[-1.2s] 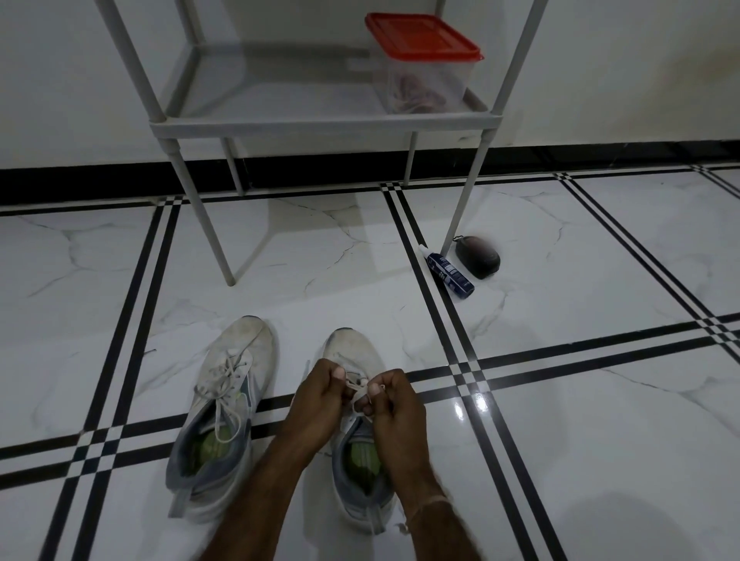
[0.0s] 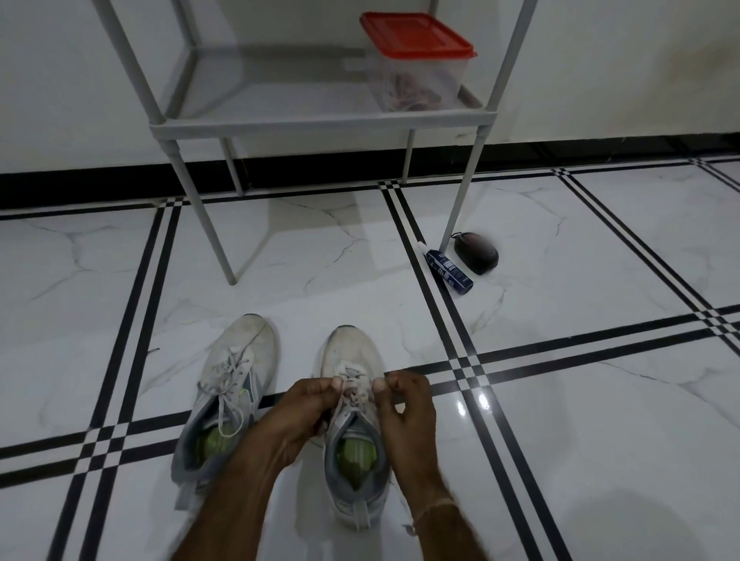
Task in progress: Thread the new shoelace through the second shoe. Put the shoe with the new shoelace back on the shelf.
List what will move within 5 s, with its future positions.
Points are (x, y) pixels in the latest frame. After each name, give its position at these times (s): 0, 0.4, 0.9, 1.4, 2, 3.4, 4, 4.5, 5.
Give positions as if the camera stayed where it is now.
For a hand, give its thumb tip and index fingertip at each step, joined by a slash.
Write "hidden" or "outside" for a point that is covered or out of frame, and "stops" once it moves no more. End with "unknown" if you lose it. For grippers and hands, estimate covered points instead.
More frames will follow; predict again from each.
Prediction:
white sneaker with green insole: (354, 426) (354, 426) (354, 426) (354, 426) (354, 426) (318, 372) outside hidden outside
white sneaker with green insole: (227, 409) (227, 409) (227, 409) (227, 409) (227, 409) (258, 380) outside hidden outside
white shoelace: (357, 387) (355, 380) (358, 387) (346, 394) (349, 401) (318, 344) outside hidden outside
left hand: (343, 383)/(361, 398) (350, 380)/(364, 396) (342, 379)/(340, 414) (311, 376)/(313, 406) (304, 392)/(315, 411) (249, 391)/(249, 397) unknown
right hand: (376, 382)/(378, 390) (346, 388)/(378, 392) (378, 377)/(377, 401) (387, 376)/(369, 403) (386, 389)/(372, 401) (321, 364)/(335, 361) unknown

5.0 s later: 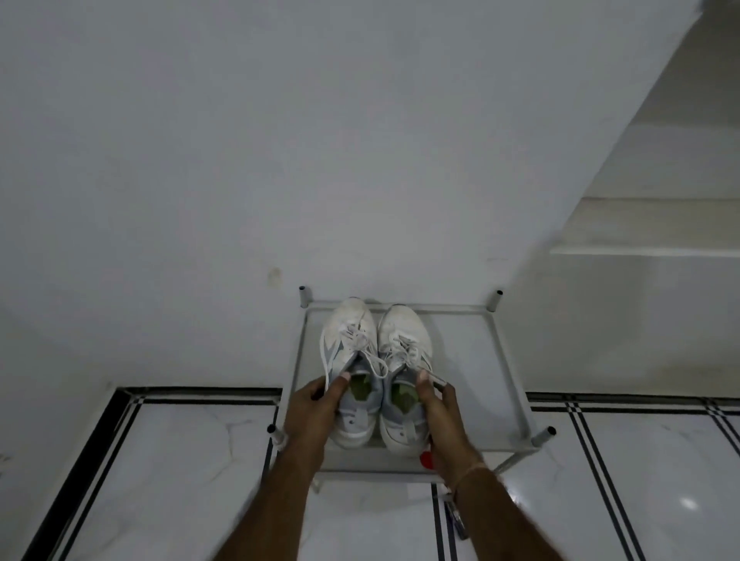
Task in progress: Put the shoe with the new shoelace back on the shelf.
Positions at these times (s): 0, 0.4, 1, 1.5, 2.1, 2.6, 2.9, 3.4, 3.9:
blue spray bottle: (459, 523) (459, 523) (459, 523) (459, 523) (457, 515) (509, 550) (650, 477) outside outside
black shoe shine sponge: (480, 499) (480, 499) (480, 499) (480, 499) (476, 493) (543, 540) (705, 496) outside outside
left hand: (348, 378)/(348, 379) (345, 373)/(348, 382) (408, 460)/(388, 449) (535, 546)/(510, 543) (470, 504)/(444, 508) (524, 548)/(507, 539) (679, 489)/(657, 474) outside outside
right hand: (421, 375)/(421, 377) (414, 368)/(413, 374) (452, 455)/(448, 446) (540, 546)/(547, 540) (470, 503)/(484, 485) (539, 533)/(548, 534) (703, 489)/(702, 486) outside outside

